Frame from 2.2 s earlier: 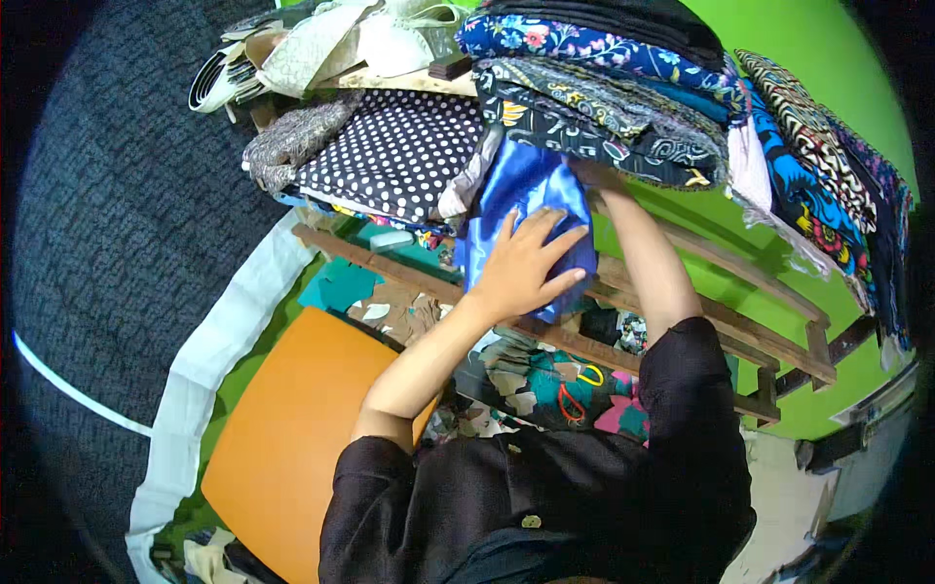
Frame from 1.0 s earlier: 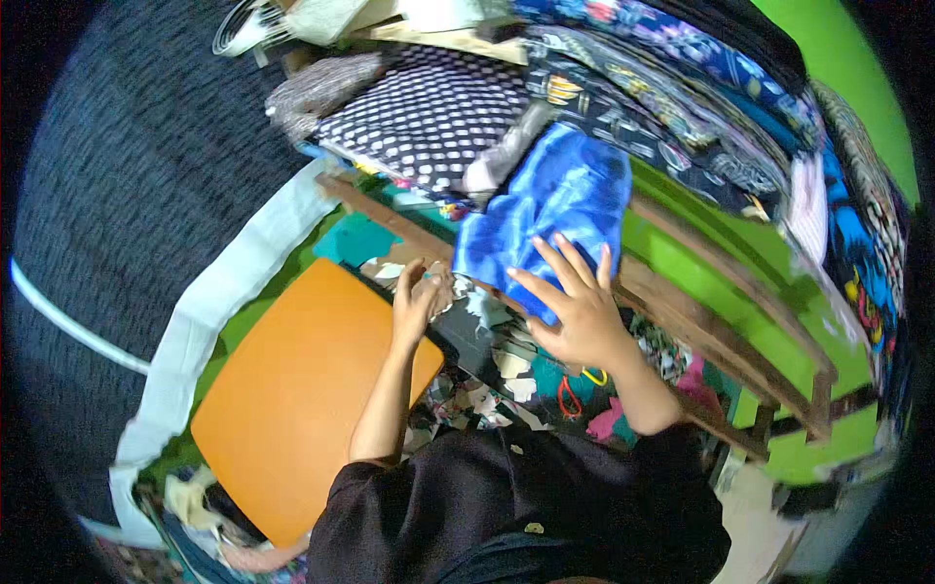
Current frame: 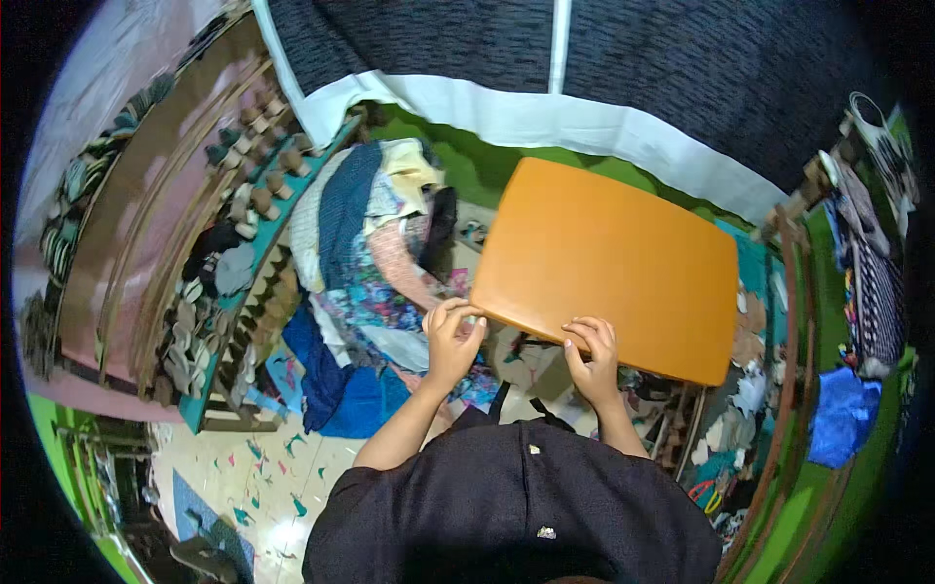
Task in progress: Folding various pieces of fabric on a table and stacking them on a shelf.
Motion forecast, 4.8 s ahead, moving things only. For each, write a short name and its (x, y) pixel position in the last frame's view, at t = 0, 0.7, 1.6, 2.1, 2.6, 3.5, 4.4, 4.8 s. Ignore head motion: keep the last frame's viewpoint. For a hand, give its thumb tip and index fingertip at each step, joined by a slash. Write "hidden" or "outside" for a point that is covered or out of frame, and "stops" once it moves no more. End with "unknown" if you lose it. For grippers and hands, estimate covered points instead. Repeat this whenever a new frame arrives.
teal plaid fabric: (345, 212) (345, 212) (347, 184) (374, 247) (428, 380) (587, 377) (625, 376) (630, 376)
left hand: (482, 325)/(478, 316) (392, 293)/(384, 286) (341, 211)/(336, 211) (391, 291)/(389, 285) (430, 343)/(426, 332) (514, 352)/(526, 331) (497, 304)/(512, 288) (486, 291)/(491, 283)
right hand: (572, 343)/(571, 332) (451, 282)/(448, 263) (430, 252)/(426, 240) (414, 307)/(404, 277) (439, 369)/(440, 340) (656, 372)/(659, 365) (732, 378)/(727, 365) (735, 401)/(732, 388)

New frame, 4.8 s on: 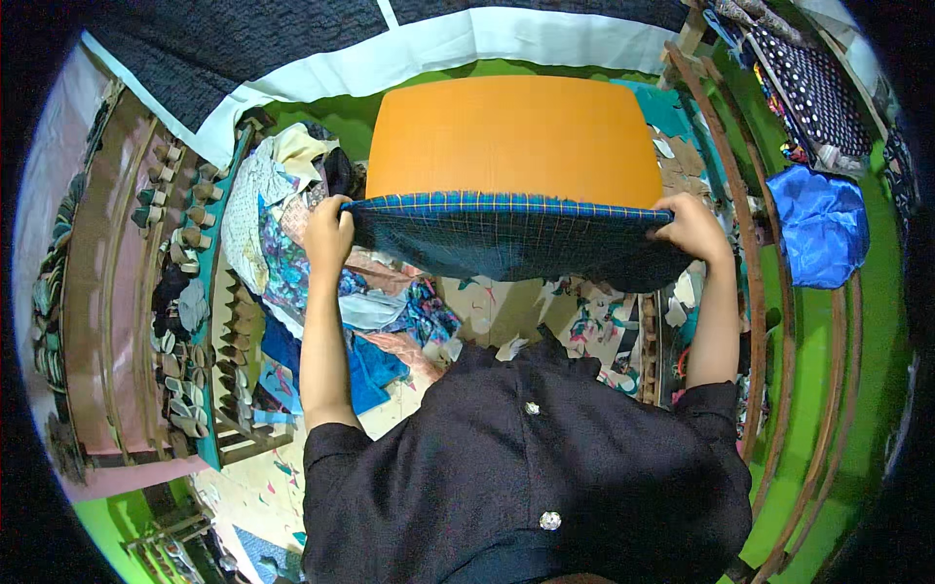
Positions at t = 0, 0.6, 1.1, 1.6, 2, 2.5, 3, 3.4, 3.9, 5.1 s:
teal plaid fabric: (511, 237) (511, 207) (516, 163) (505, 112) outside (516, 61) (523, 154) (523, 171) (524, 168) (522, 183)
left hand: (342, 211)/(346, 203) (351, 158)/(351, 146) (389, 88)/(410, 96) outside outside (344, 60)/(346, 43) (401, 220)/(409, 200) (391, 257)/(398, 240) (368, 250)/(374, 228) (301, 236)/(301, 229)
right hand: (657, 229)/(649, 216) (680, 171)/(688, 158) (636, 88)/(618, 81) (614, 2)/(608, 1) outside (665, 70)/(679, 42) (649, 220)/(642, 200) (653, 253)/(649, 238) (676, 243)/(674, 230) (728, 222)/(729, 219)

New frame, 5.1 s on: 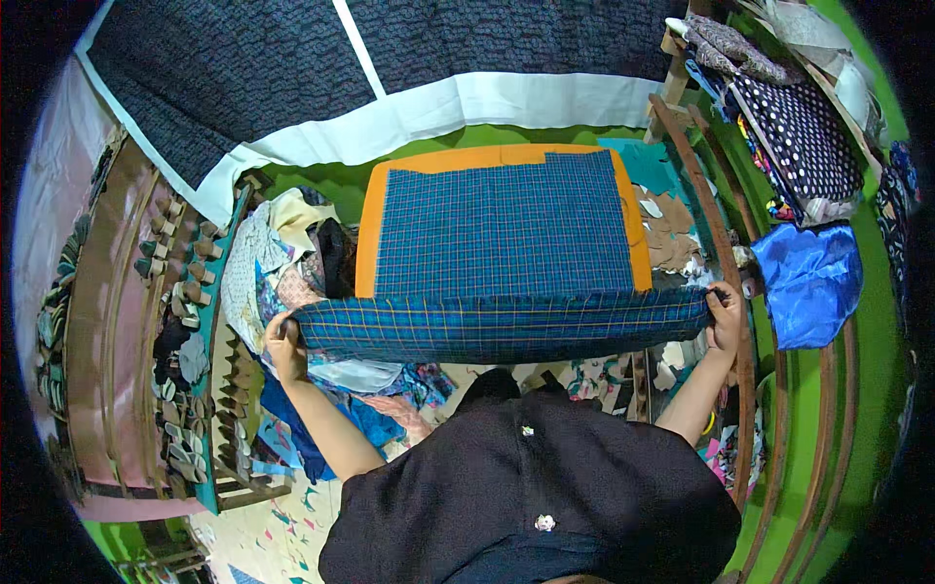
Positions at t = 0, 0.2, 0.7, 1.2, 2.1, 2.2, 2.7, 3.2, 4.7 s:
teal plaid fabric: (503, 267) (499, 249) (501, 243) (500, 255) (505, 239) (505, 239) (505, 239) (501, 244) (512, 242)
left hand: (291, 324)/(291, 316) (300, 269)/(299, 260) (361, 180)/(363, 180) (394, 175)/(392, 179) (466, 285)/(456, 264) (467, 287)/(457, 265) (419, 333)/(405, 303) (390, 331)/(390, 320) (458, 165)/(464, 178)
right hand: (709, 295)/(710, 290) (696, 243)/(698, 238) (633, 155)/(636, 159) (603, 159)/(609, 163) (554, 302)/(559, 279) (556, 301)/(561, 279) (604, 316)/(612, 292) (622, 309)/(622, 306) (549, 176)/(533, 166)

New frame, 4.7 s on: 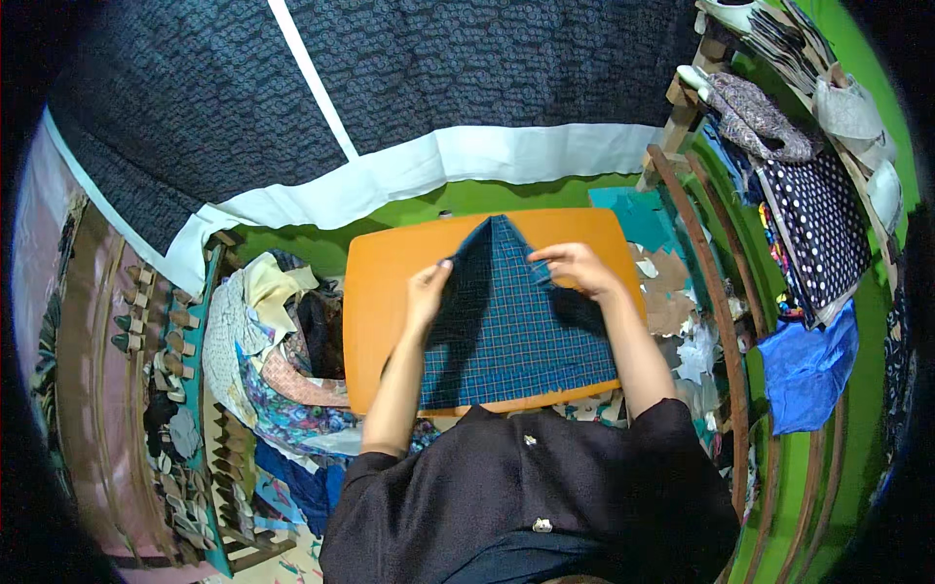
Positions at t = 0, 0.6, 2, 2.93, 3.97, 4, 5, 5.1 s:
teal plaid fabric: (507, 324) (499, 337) (504, 337) (497, 200) (506, 183) (504, 195) (509, 345) (512, 346)
left hand: (450, 263)/(456, 275) (471, 287)/(489, 295) (494, 363)/(490, 371) (338, 194)/(353, 201) (385, 212)/(388, 223) (393, 236)/(394, 245) (441, 429)/(441, 420) (435, 418)/(431, 409)
right hand: (554, 275)/(534, 263) (483, 296)/(491, 289) (509, 244)/(508, 238) (665, 174)/(665, 169) (626, 219)/(622, 204) (626, 242)/(621, 227) (614, 394)/(611, 383) (617, 393)/(613, 383)

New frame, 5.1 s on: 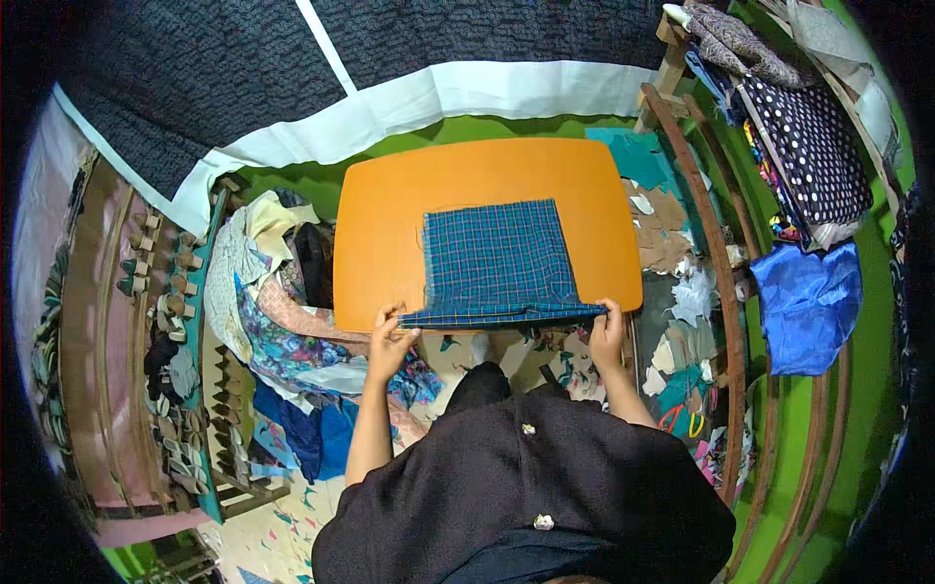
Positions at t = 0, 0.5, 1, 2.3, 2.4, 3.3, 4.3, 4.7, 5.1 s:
teal plaid fabric: (498, 267) (500, 262) (498, 262) (601, 271) (623, 280) (845, 368) (818, 321) (832, 321) (819, 322)
left hand: (413, 327)/(409, 317) (428, 244)/(430, 241) (439, 246)/(424, 233) (565, 247)/(567, 249) (576, 256)/(579, 260) (830, 271)/(833, 267) (800, 347)/(826, 332) (807, 340)/(833, 326) (795, 322)/(821, 318)
right hand: (601, 314)/(596, 302) (575, 220)/(575, 213) (565, 234)/(580, 228) (652, 300)/(656, 293) (671, 314)/(674, 308) (874, 422)/(884, 414) (840, 294)/(855, 304) (864, 280)/(886, 273) (828, 284)/(839, 269)

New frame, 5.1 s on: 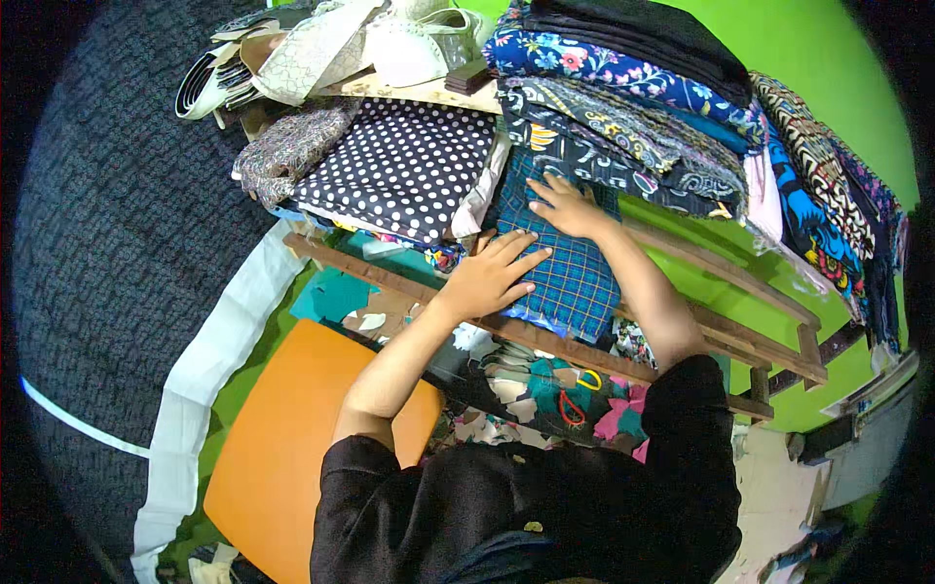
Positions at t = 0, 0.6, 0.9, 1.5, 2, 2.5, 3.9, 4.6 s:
left hand: (533, 288)/(549, 254) (445, 373)/(439, 342) (374, 469)/(358, 450) outside outside outside unknown
right hand: (534, 208)/(532, 181) (559, 313)/(574, 268) (500, 425)/(502, 397) (365, 547)/(345, 533) outside outside outside outside

